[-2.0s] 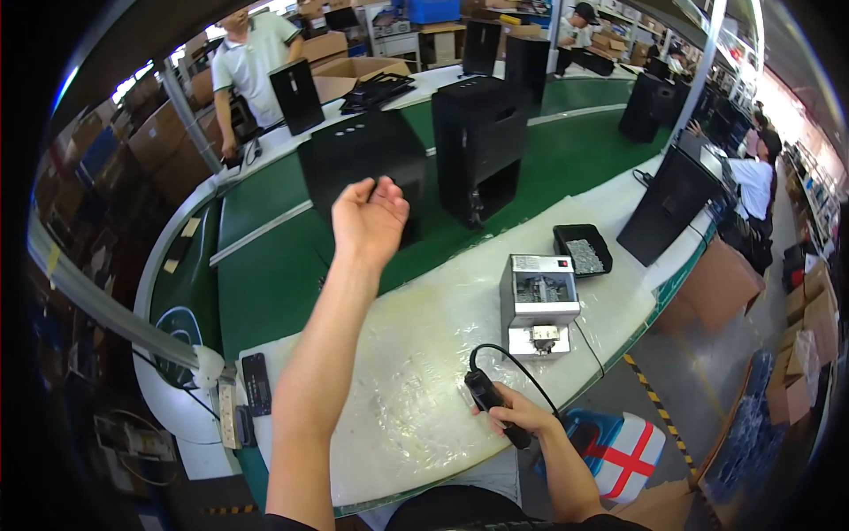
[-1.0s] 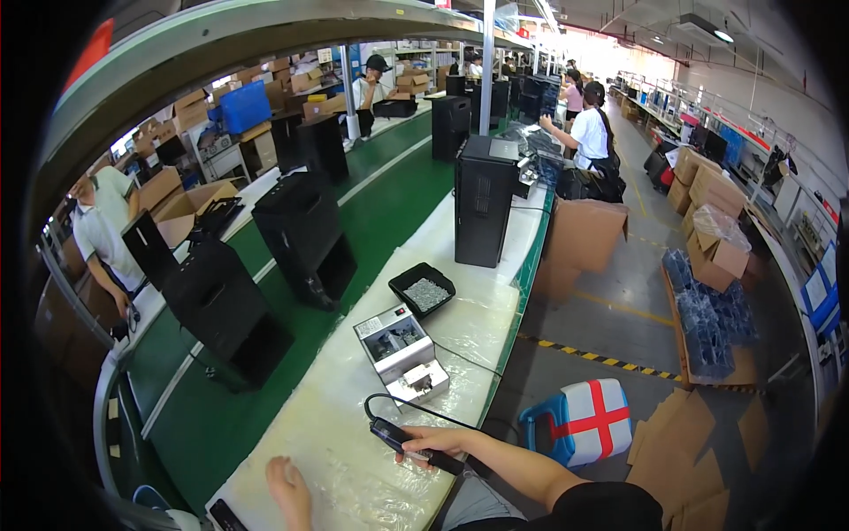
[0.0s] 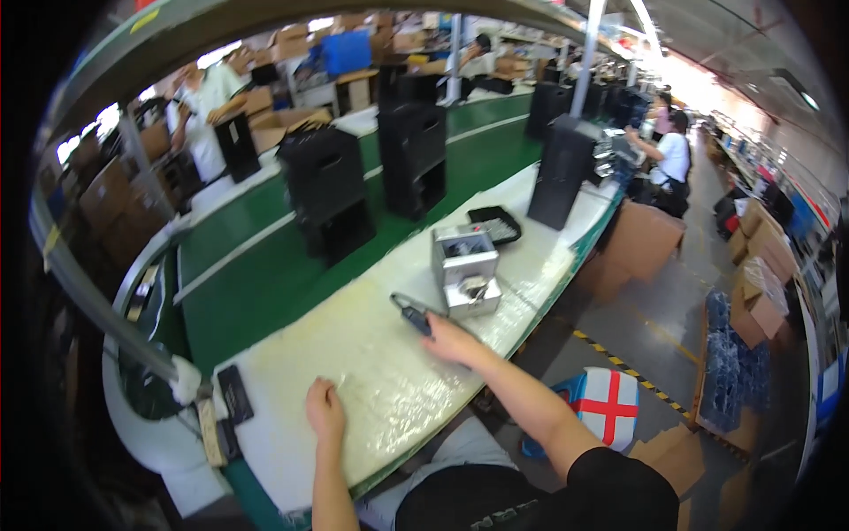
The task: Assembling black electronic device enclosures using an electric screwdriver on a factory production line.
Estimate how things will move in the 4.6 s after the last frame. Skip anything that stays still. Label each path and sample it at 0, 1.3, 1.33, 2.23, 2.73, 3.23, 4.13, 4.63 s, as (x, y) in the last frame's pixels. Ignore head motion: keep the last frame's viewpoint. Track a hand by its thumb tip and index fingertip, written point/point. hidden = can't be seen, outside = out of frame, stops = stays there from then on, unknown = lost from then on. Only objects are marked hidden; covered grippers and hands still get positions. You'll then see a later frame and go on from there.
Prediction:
left hand: (329, 393)/(331, 389) (299, 394)/(303, 388) (296, 393)/(300, 387) (304, 372)/(308, 365) (303, 375)/(305, 366) (287, 377)/(283, 364) (274, 354)/(252, 350) (256, 352)/(290, 331)
right hand: (423, 343)/(426, 317) (332, 329)/(327, 328) stops

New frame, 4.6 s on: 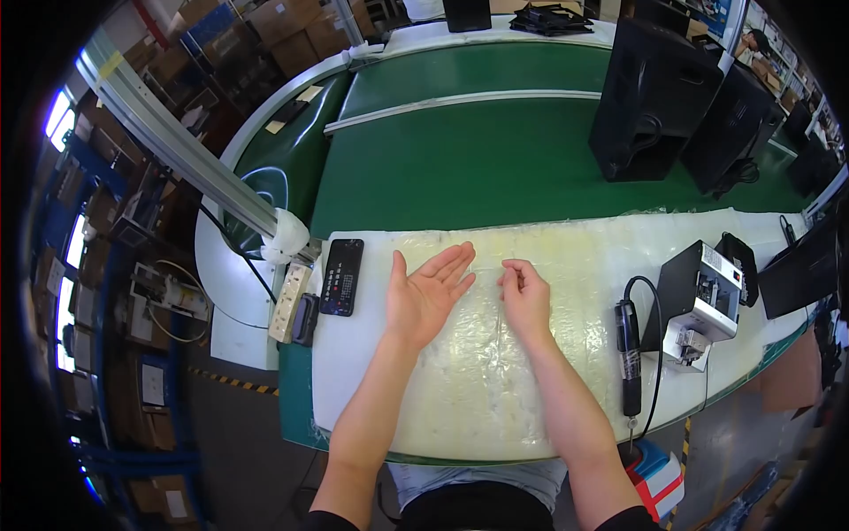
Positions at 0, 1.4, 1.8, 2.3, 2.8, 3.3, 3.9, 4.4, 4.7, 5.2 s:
black electric screwdriver: (629, 358) (629, 358) (629, 358) (629, 358) (629, 358) (629, 358) (629, 358) (629, 358) (629, 358) (610, 346)
black device enclosure: (467, 15) (467, 15) (467, 15) (467, 15) (467, 15) (447, 80) (429, 84) (432, 205) (462, 374) (445, 391)
left hand: (396, 251)/(458, 246) (457, 292)/(467, 284) (459, 308)/(472, 303) (452, 300)/(464, 300) (463, 304)/(474, 300) (474, 55)/(470, 24) (398, 5)/(378, 31) (266, 184)/(308, 190) (270, 333)/(327, 315) (366, 336)/(369, 322)
right hand: (509, 270)/(504, 265) (500, 271)/(497, 264) (498, 275)/(496, 268) (492, 272)/(490, 264) (498, 275)/(496, 266) (496, 276)/(495, 269) (497, 273)/(495, 267) (600, 255)/(599, 244) (652, 336)/(653, 328) (597, 357)/(621, 342)

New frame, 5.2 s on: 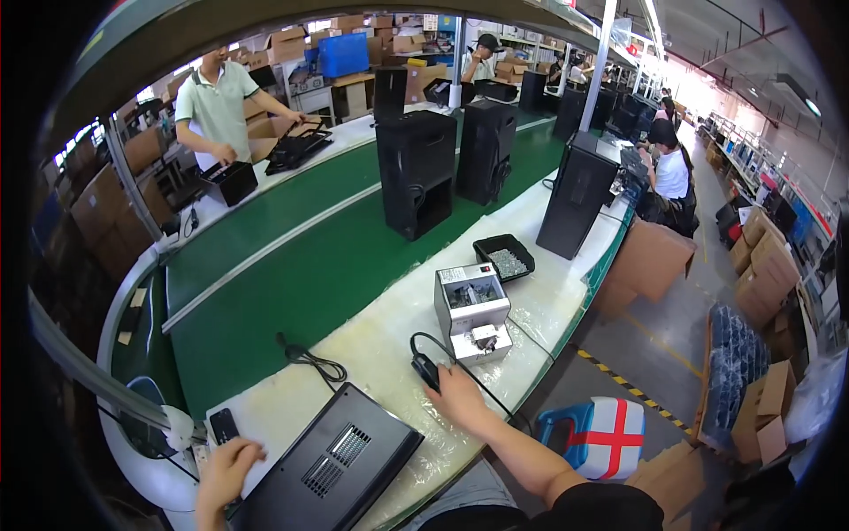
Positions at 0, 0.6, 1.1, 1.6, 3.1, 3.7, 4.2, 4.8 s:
black electric screwdriver: (432, 377) (540, 298) (452, 312) (320, 318) (303, 397) (161, 434) (167, 430) (520, 290)
black device enclosure: (329, 467) (347, 465) (341, 465) (345, 466) (336, 471) (334, 479) (334, 482) (353, 467)
left hand: (255, 452)/(255, 447) (370, 411)/(364, 378) (375, 405)/(368, 375) (380, 404)/(374, 375) (316, 465)/(294, 439) (318, 461)/(298, 446) (318, 463)/(296, 446) (215, 486)/(238, 500)
right hand: (430, 390)/(441, 369) (535, 291)/(568, 266) (489, 296)/(516, 230) (340, 320)/(381, 222) (343, 412)/(364, 257) (190, 457)/(187, 327) (196, 451)/(192, 366) (524, 277)/(548, 252)

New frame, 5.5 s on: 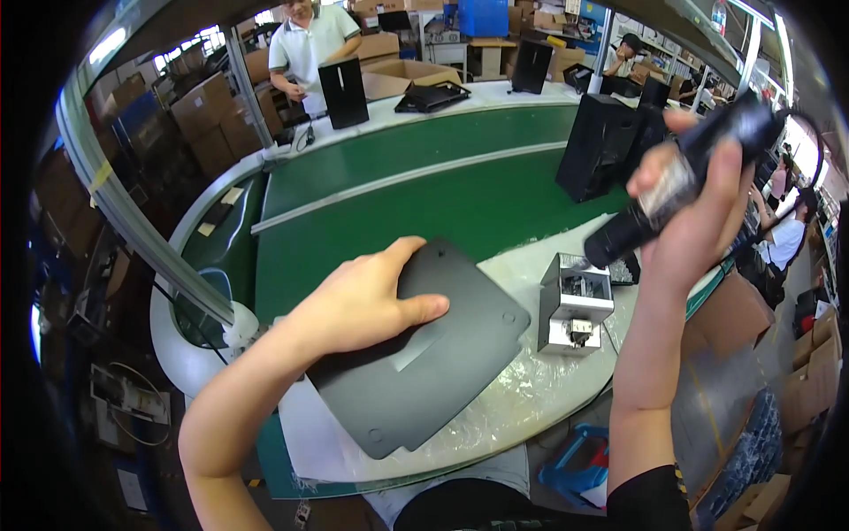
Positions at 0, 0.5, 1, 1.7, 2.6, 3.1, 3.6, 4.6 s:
black electric screwdriver: (679, 182) (450, 58) (409, 84) (669, 292) (558, 243) (368, 249) (343, 260) (618, 313)
black device enclosure: (418, 348) (414, 339) (416, 336) (375, 343) (423, 368) (413, 392) (423, 378) (434, 359)
left hand: (439, 303)/(412, 249) (433, 300)/(417, 247) (437, 292)/(415, 244) (285, 364)/(301, 345) (409, 348)/(399, 341) (413, 367)/(389, 352) (407, 374)/(383, 349) (372, 424)/(338, 397)
right hand: (727, 150)/(691, 123) outside outside/(407, 1) (682, 276)/(694, 266) (600, 237)/(598, 164) (354, 266)/(384, 208) (321, 298)/(353, 212) (630, 299)/(641, 282)

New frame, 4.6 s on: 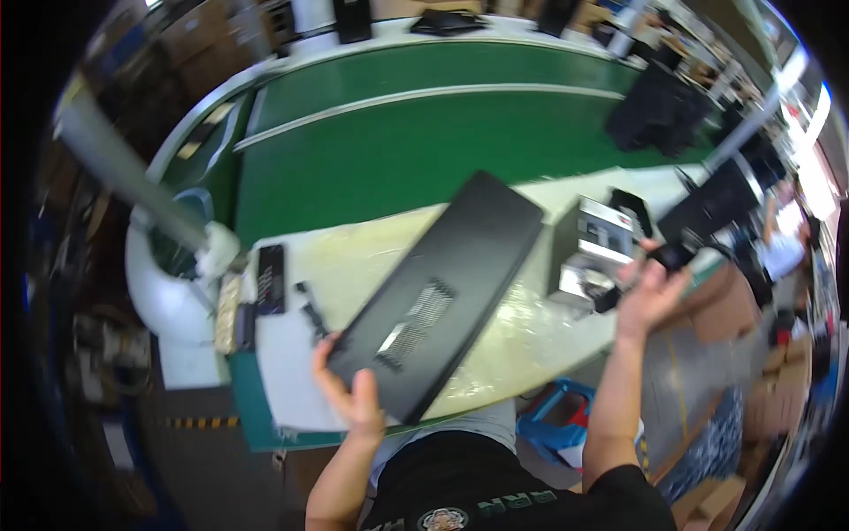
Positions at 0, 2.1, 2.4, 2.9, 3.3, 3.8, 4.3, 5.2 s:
black electric screwdriver: (643, 272) (667, 262) (642, 266) (466, 346) (272, 349) (235, 336) (628, 309) (636, 249)
black device enclosure: (435, 299) (439, 293) (438, 293) (437, 299) (419, 361) (411, 368) (455, 290) (523, 69)
left hand: (362, 374)/(322, 342) (367, 373)/(329, 341) (362, 376)/(328, 342) (391, 368)/(352, 340) (399, 365)/(357, 338) (398, 387)/(347, 366) (397, 382)/(374, 329) (507, 41)/(511, 89)
right hand: (660, 259)/(670, 244) (688, 248)/(707, 236) (650, 258)/(668, 244) (568, 474)/(584, 169) (281, 443)/(286, 197) (245, 428)/(228, 203) (736, 364)/(707, 130) (664, 274)/(648, 208)

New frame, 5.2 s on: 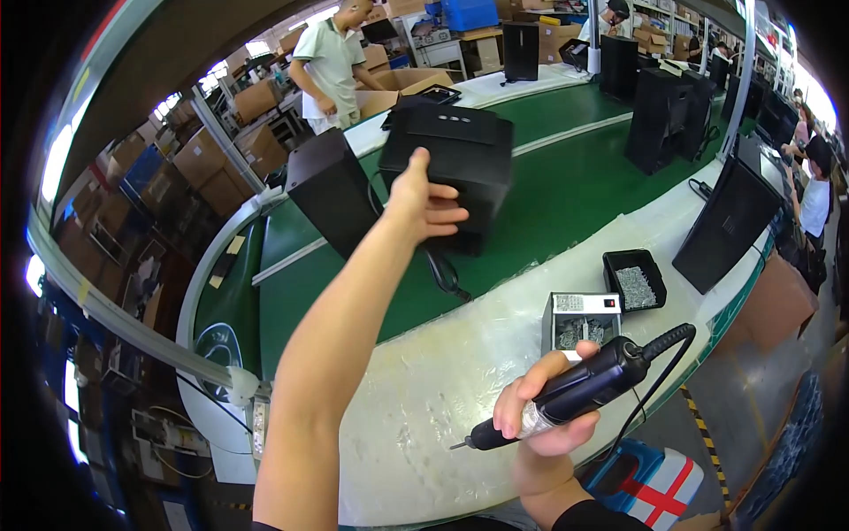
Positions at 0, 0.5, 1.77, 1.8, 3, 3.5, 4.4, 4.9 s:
black electric screwdriver: (560, 398) (566, 355) (566, 388) (572, 391) (552, 501) (360, 448) (632, 387) (579, 450)
black device enclosure: (448, 173) (438, 192) stops
black device enclosure: (334, 192) (334, 192) (313, 360) (312, 363) (392, 497) stops
left hand: (423, 148)/(452, 194) (386, 129)/(394, 170) (276, 419)/(288, 400) (278, 425)/(289, 406) (257, 472)/(292, 489) (347, 530)/(338, 475) stops
right hand: (603, 420)/(584, 335) (605, 364)/(592, 303) (611, 385)/(606, 317) (617, 389)/(616, 320) outside/(683, 402) (325, 491)/(388, 339) (639, 387)/(677, 343) (590, 484)/(640, 393)

